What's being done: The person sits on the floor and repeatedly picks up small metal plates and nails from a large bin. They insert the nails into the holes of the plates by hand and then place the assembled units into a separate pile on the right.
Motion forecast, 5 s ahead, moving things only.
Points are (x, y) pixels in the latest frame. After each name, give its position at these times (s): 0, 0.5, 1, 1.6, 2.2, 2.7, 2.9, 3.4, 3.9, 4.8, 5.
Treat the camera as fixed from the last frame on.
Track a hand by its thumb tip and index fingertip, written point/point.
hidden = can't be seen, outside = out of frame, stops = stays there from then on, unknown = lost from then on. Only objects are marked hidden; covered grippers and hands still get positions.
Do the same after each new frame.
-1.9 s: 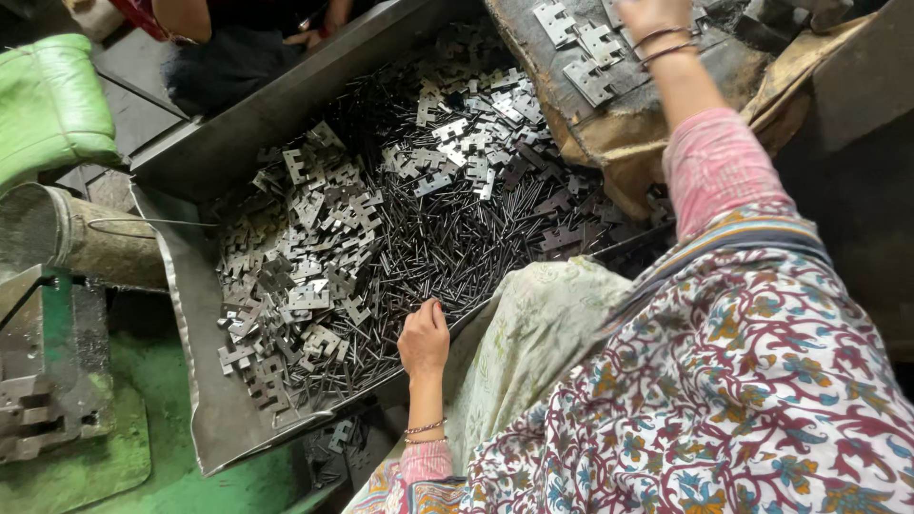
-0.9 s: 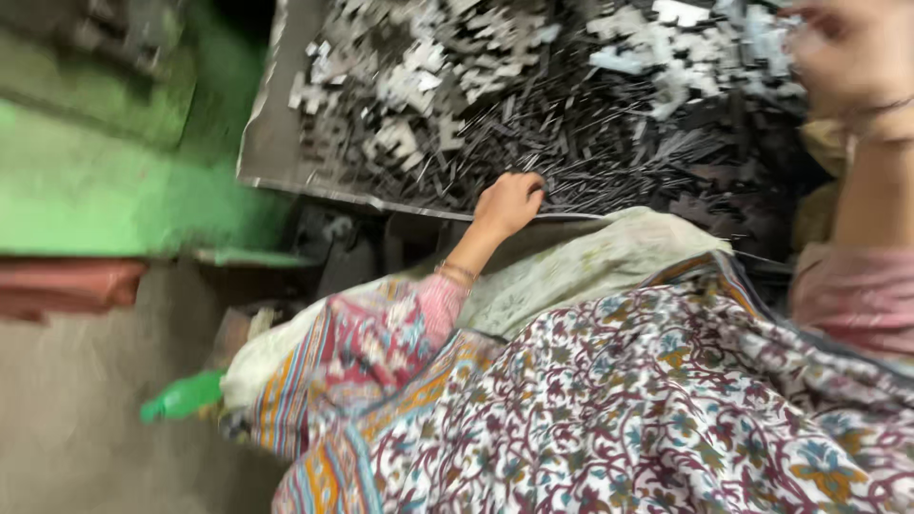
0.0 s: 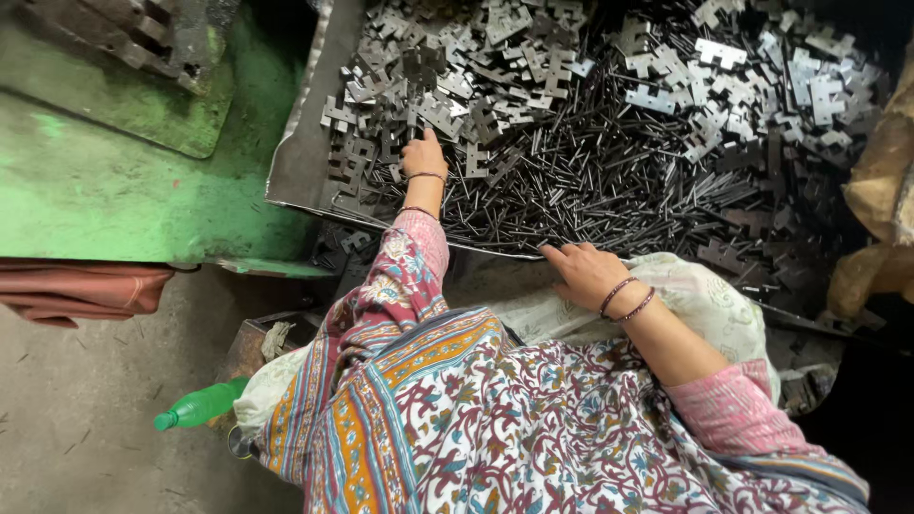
left hand: (438, 157)/(427, 143) (448, 145)/(446, 134) (512, 148)/(521, 136) (551, 166)/(546, 169) (559, 167)/(555, 168) (573, 181)/(570, 168) (571, 182)/(569, 170) (555, 166)/(556, 158) (582, 189)/(576, 182) (573, 191)/(570, 190) (572, 193)/(572, 194)
right hand: (560, 289)/(547, 248) (565, 289)/(551, 251) (562, 292)/(550, 255) (551, 297)/(539, 257) (740, 263)/(718, 221) outside outside (601, 284)/(582, 256) (580, 297)/(568, 260) (564, 305)/(548, 264) (565, 306)/(553, 269)

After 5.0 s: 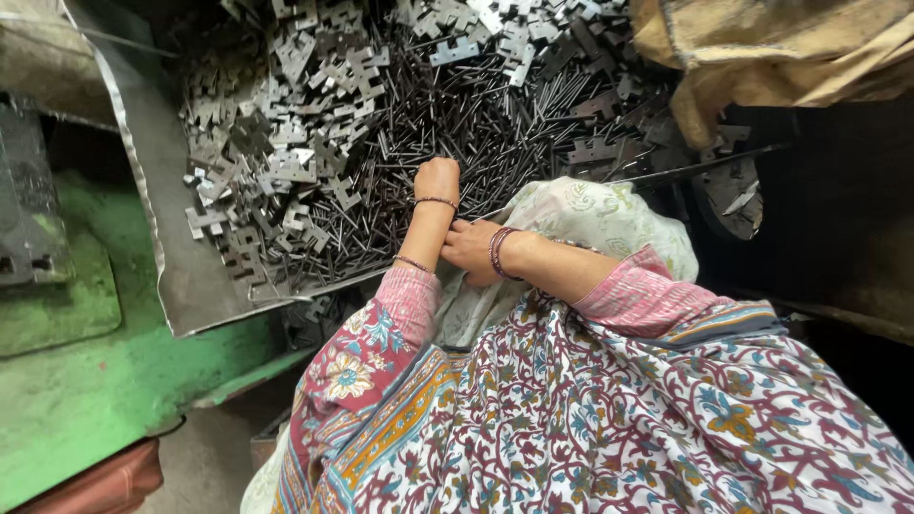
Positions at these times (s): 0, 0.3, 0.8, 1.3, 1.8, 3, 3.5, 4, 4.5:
notched steel hinge plate: hidden hidden (405, 161) (436, 168) (428, 176) (416, 182) (415, 181) (416, 175) (423, 188)
left hand: (443, 173)/(444, 173) (445, 172)/(446, 169) (424, 167)/(420, 161) (449, 170)/(451, 163) (438, 172)/(441, 164) (433, 182)/(427, 170) (427, 180)/(422, 170) (433, 175)/(426, 162) (398, 170)/(418, 167)
right hand: (475, 278)/(448, 252) (475, 274)/(446, 246) (454, 196)/(441, 175) (469, 195)/(440, 158) (461, 202)/(424, 161) (547, 42)/(543, 35) (550, 46)/(549, 43) (527, 60)/(527, 57) (429, 167)/(419, 162)

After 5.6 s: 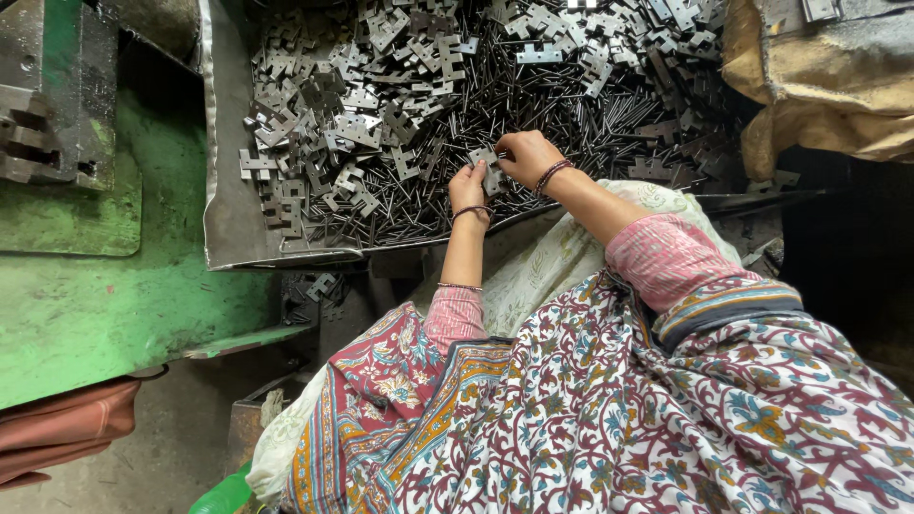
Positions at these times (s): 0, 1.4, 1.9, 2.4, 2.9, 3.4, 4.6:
notched steel hinge plate: (481, 163) outside outside outside outside outside hidden
notched steel hinge plate: (491, 173) outside outside outside outside outside hidden
left hand: (481, 162)/(488, 161) (515, 166)/(523, 162) (525, 169)/(534, 164) (526, 169)/(536, 163) (526, 172)/(533, 165) (518, 178)/(514, 161) (419, 165)/(411, 118)
right hand: (503, 160)/(499, 150) outside unknown

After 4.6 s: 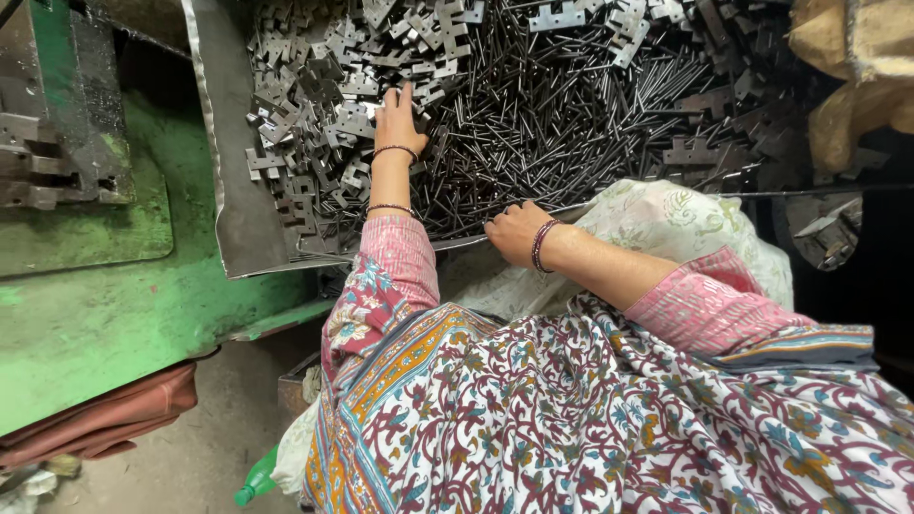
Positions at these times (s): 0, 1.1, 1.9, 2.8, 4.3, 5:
notched steel hinge plate: hidden (520, 58) (511, 89) (495, 142) stops
left hand: (419, 140)/(405, 87) (516, 59)/(526, 46) (513, 103)/(511, 94) (493, 142)/(499, 135) (491, 149)/(496, 135) (489, 143)/(493, 130)
right hand: (506, 244)/(502, 233) (497, 237)/(494, 222) (506, 227)/(507, 219) (519, 145)/(528, 138) (651, 34)/(646, 26) (665, 84)/(696, 52)

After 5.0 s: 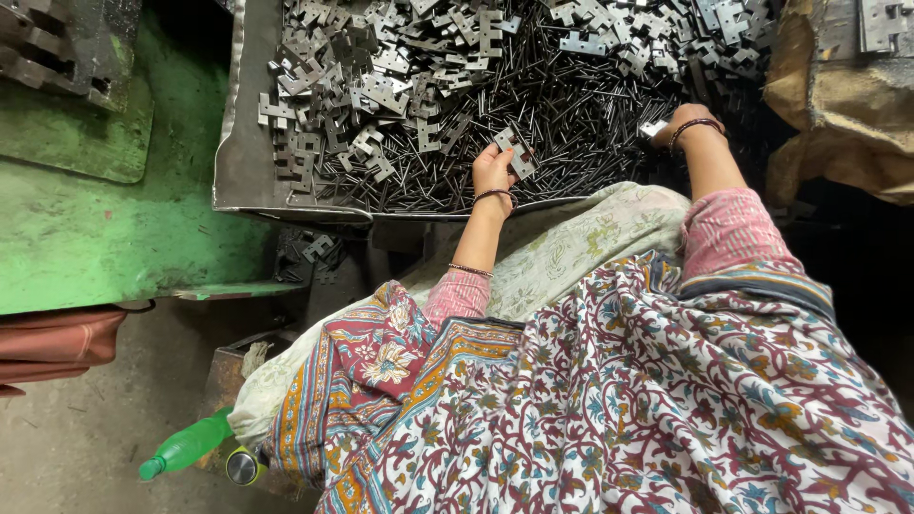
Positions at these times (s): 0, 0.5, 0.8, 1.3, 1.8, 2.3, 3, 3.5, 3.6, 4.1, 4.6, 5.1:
notched steel hinge plate: (514, 153) (518, 153) (519, 156) (523, 157) (524, 168) (524, 162) (511, 145) (512, 142) (511, 142) (528, 127) outside outside
notched steel hinge plate: (653, 128) (602, 130) (561, 131) (544, 149) (533, 165) (533, 161) (520, 147) (522, 148) (520, 149) (537, 128) outside outside
left hand: (510, 150)/(516, 140) (509, 147)/(519, 140) (511, 148)/(521, 144) (514, 149)/(523, 148) (516, 151)/(526, 152) (508, 149)/(522, 152) (509, 148)/(516, 149) (513, 145)/(515, 141) (513, 145)/(513, 138) (517, 143)/(504, 120) (562, 160)/(566, 150) (568, 166)/(571, 160)
right hand: (657, 140)/(683, 121) (576, 114)/(559, 111) (559, 134)/(550, 132) (556, 129)/(547, 124) (534, 146)/(526, 138) (533, 144)/(520, 130) (521, 165)/(526, 139) (526, 162)/(521, 130) (525, 164)/(522, 133) (534, 143)/(533, 110) (802, 22)/outside (890, 78)/outside

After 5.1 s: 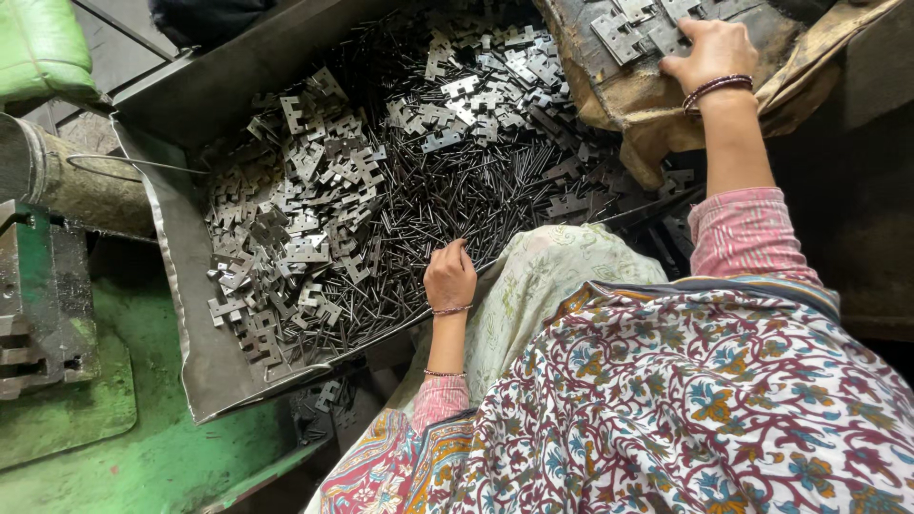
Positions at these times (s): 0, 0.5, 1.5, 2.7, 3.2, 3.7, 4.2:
notched steel hinge plate: (667, 41) (666, 37) hidden hidden (647, 61) stops
notched steel hinge plate: (677, 37) (675, 32) hidden hidden (657, 56) stops
notched steel hinge plate: hidden hidden hidden (356, 250) (376, 259) (399, 259) (400, 261)
thin steel nail: hidden hidden hidden hidden (370, 256) (400, 249) (398, 251)
left hand: (461, 247)/(462, 241) (462, 244)/(464, 240) (374, 255)/(368, 248) (373, 261)/(356, 259) (401, 257)/(378, 247) (403, 261)/(396, 251) (403, 265)/(395, 251)
right hand: (664, 62)/(681, 25) (662, 61)/(680, 19) (432, 284)/(433, 281) (439, 244)/(441, 233) (387, 257)/(378, 250) (401, 234)/(399, 223) (447, 157)/(435, 134)

